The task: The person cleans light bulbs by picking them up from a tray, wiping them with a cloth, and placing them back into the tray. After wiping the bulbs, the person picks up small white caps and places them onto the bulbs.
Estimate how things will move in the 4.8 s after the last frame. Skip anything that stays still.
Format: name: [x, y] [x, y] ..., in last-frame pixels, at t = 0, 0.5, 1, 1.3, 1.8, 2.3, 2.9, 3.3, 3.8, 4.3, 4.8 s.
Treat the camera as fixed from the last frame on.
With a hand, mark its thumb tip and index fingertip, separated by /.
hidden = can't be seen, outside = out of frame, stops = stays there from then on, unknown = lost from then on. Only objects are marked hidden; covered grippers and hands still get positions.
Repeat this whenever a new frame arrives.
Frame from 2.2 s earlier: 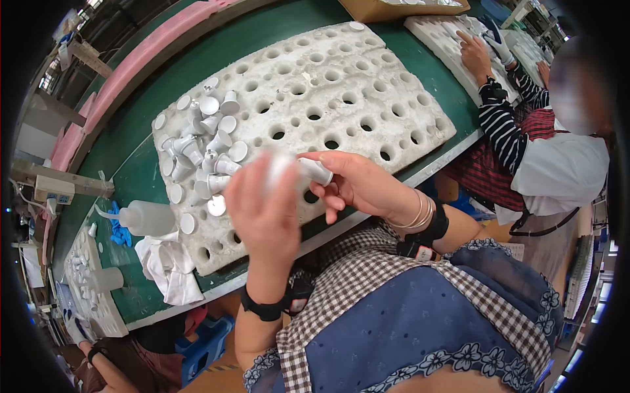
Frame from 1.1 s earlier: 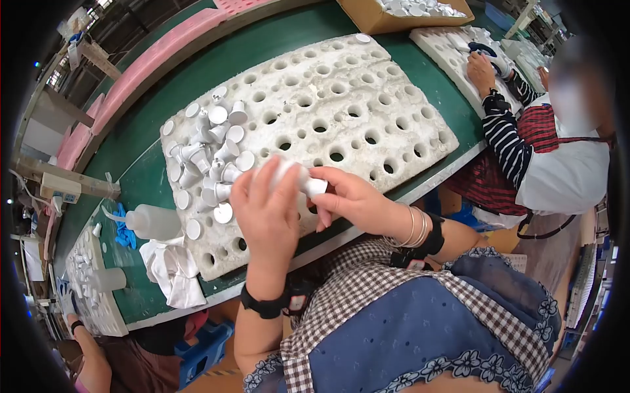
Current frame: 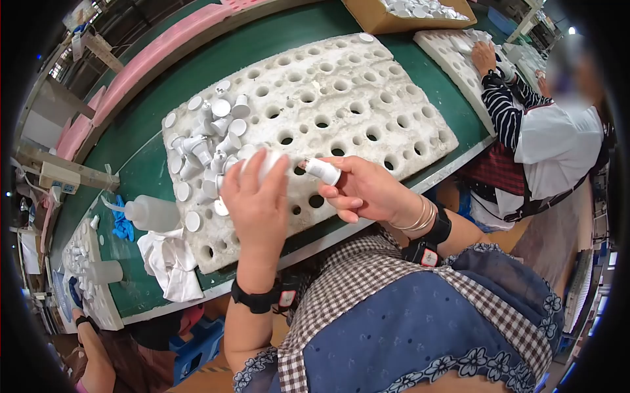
white sponge block: [268, 165] [275, 182] [275, 182] [275, 182] [275, 182] [275, 182] [275, 182] [275, 182] [280, 177] [271, 179] [269, 180]
white cloth: [170, 264] [170, 264] [171, 278] [182, 281] [147, 288] [171, 248] [160, 258] [167, 266] stops
small white light bulb: [323, 171] [304, 195] [216, 277] [201, 282] [179, 289] [187, 284] [297, 156] [395, 6] hidden hidden hidden
small white light bulb: [240, 106] [240, 106] [240, 106] [240, 106] [240, 106] [240, 106] [240, 106] [240, 106] [240, 106] [246, 107] [335, 167]
left hand: [278, 185]/[280, 160] [171, 241]/[149, 235] [180, 302]/[161, 295] [185, 305]/[167, 298] [143, 303]/[137, 290] [162, 278]/[154, 261] [199, 244]/[195, 235] [276, 201]/[272, 185] [272, 201]/[267, 188] [272, 207]/[260, 194] [277, 210]/[258, 190]
right hand: [331, 159]/[313, 173] [310, 212]/[284, 183] [228, 299]/[203, 266] [200, 319]/[208, 321] [184, 301]/[170, 272] [204, 297]/[182, 264] [306, 174]/[280, 125] [391, 10]/[391, 6] [297, 64]/[287, 62] [254, 99]/[236, 101] [326, 191]/[321, 171]

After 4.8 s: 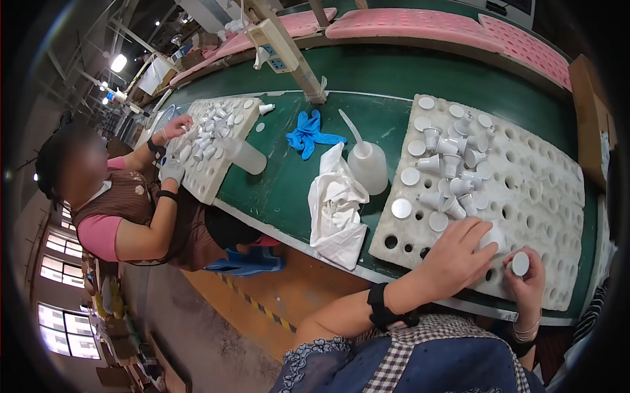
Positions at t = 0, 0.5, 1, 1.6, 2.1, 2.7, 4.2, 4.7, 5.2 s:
white sponge block: [491, 239] [495, 238] [507, 247] [509, 229] [503, 229] [495, 229] [482, 216] [494, 249] [480, 245]
small white light bulb: [520, 263] [525, 257] [519, 255] [513, 252] [511, 249] [509, 245] [499, 259] [504, 262] [500, 252]
left hand: [484, 265]/[493, 245] [488, 256]/[501, 230] [502, 269]/[519, 246] [506, 255]/[520, 231] [512, 273]/[525, 257] [504, 245]/[514, 229] [483, 235]/[495, 223] [495, 274]/[510, 269] [487, 257]/[496, 240]
right hand: [505, 273]/[513, 259] [508, 261]/[514, 251] [503, 262]/[513, 239] [503, 253]/[507, 233] [504, 256]/[500, 241] [504, 254]/[507, 248] [494, 267]/[497, 257] [489, 273]/[492, 259] [496, 264]/[504, 235]

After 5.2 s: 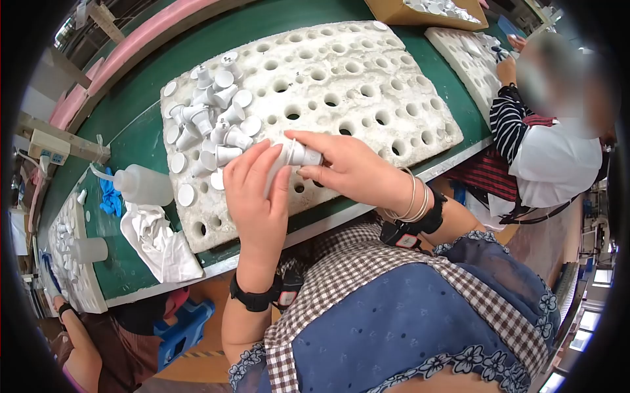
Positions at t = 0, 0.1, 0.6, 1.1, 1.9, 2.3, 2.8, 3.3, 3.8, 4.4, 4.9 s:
white sponge block: [275, 167] [275, 167] [262, 157] [259, 153] [262, 151] [274, 153] [260, 164] [273, 153] [270, 170] [281, 149] [251, 141]
small white light bulb: [303, 154] [307, 149] [316, 137] [312, 154] [315, 161] [315, 164] [302, 151] [306, 159] [305, 172] [305, 155] [306, 156]
left hand: [286, 172]/[279, 150] [285, 171]/[276, 149] [269, 170]/[261, 145] [265, 164]/[261, 145] [260, 161]/[260, 139] [273, 167]/[272, 141] [269, 159]/[261, 143] [280, 171]/[280, 146] [290, 173]/[281, 153] [283, 161]/[273, 140] [273, 160]/[275, 139]
right hand: [304, 170]/[291, 136] [311, 168]/[296, 137] [311, 150]/[300, 130] [312, 167]/[305, 106] [327, 141]/[296, 142] [325, 142]/[293, 145] [304, 173]/[293, 135] [315, 157]/[293, 171] [308, 158]/[293, 189] [305, 173]/[299, 147] [319, 138]/[293, 146]

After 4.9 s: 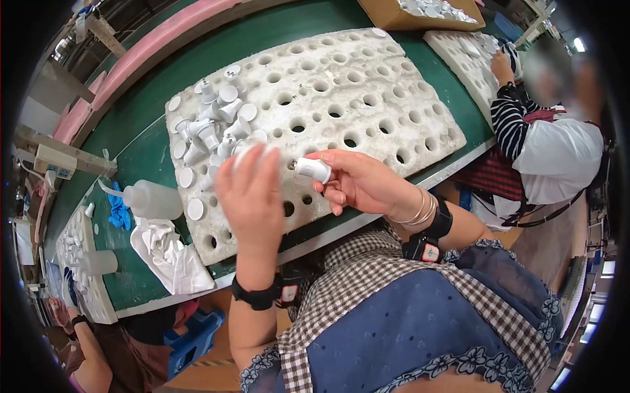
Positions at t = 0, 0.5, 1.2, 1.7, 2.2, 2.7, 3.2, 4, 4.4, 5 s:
white sponge block: [258, 155] [294, 166] [294, 166] [294, 166] [294, 166] [294, 166] [305, 165] [273, 171] [291, 163] [279, 164]
white cloth: [169, 256] [169, 256] [225, 220] [138, 258] [159, 254] stops
small white light bulb: [313, 169] [305, 172] [256, 209] [225, 234] [408, 10] hidden hidden hidden hidden hidden
small white light bulb: [232, 76] [232, 76] [232, 76] [232, 76] [232, 76] [232, 76] [243, 76] [319, 169] [317, 171] [323, 173]
left hand: [281, 174]/[282, 153] [226, 208]/[212, 189] [206, 256]/[194, 248] [136, 273]/[131, 267] [228, 238]/[228, 230] [298, 199]/[293, 184] [314, 191]/[307, 167] [295, 186]/[288, 160] [295, 174]/[298, 151] [287, 175]/[285, 151]
right hand: [325, 151]/[300, 159] [315, 171]/[293, 150] [231, 273]/[228, 260] [233, 223]/[214, 222] [416, 7]/[405, 14] [319, 67]/[311, 65] [239, 87]/[238, 76] [319, 185]/[317, 175] stops

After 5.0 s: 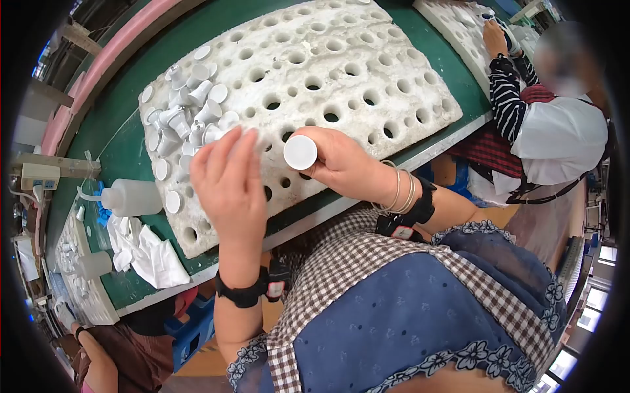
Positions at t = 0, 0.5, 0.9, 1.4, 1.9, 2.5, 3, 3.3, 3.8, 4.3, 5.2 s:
white sponge block: [250, 147] [258, 155] [259, 164] [267, 155] [236, 159] [259, 150] [247, 149] [256, 171] [235, 154] [257, 151] [233, 160]
small white light bulb: [300, 152] [299, 154] [299, 154] [291, 160] [296, 141] [289, 152] [292, 163] [292, 170] [285, 145] [295, 158] [291, 164]
left hand: [257, 159]/[252, 133] [266, 167]/[260, 142] [265, 180]/[264, 155] [271, 170]/[269, 146] [244, 175]/[231, 152] [261, 166]/[263, 144] [253, 168]/[247, 143] [280, 176]/[267, 151] [225, 165]/[220, 142] [268, 170]/[269, 146] [235, 174]/[232, 153]
right hand: [298, 168]/[294, 153] [297, 166]/[297, 154] [296, 167]/[295, 155] [291, 177]/[284, 153] [293, 161]/[279, 128] [297, 164]/[273, 110] [299, 145]/[274, 130] [297, 147]/[270, 135] [295, 157]/[280, 131] [299, 152]/[276, 140] [302, 150]/[274, 142]

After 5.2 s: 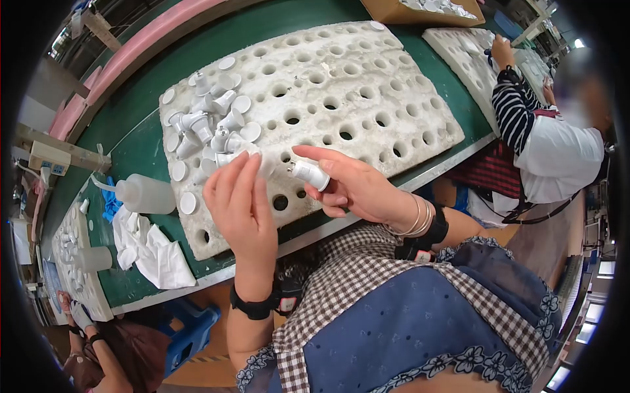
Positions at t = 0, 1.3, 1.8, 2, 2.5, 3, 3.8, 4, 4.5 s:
white sponge block: [256, 167] [263, 168] [278, 173] [258, 167] [283, 158] stops
white cloth: [151, 250] [151, 250] [151, 250] [151, 250] [151, 250] [160, 262] [186, 266] [188, 255] [190, 257]
small white light bulb: [311, 175] [308, 175] [313, 183] [309, 178] [317, 157] [235, 226] hidden hidden hidden
left hand: [260, 179]/[258, 159] [272, 182]/[267, 159] [291, 190]/[292, 168] [263, 178]/[258, 157] [219, 202]/[197, 183] [151, 269]/[145, 262] [197, 266]/[177, 250] [202, 254]/[190, 244] [214, 257]/[197, 242]
right hand: [324, 163]/[296, 154] [313, 191]/[297, 149] [320, 170]/[293, 158] [321, 163]/[291, 155] [331, 137]/[289, 144] [237, 211]/[219, 211] [225, 279]/[185, 230] [238, 273]/[187, 232] [230, 268]/[177, 226]

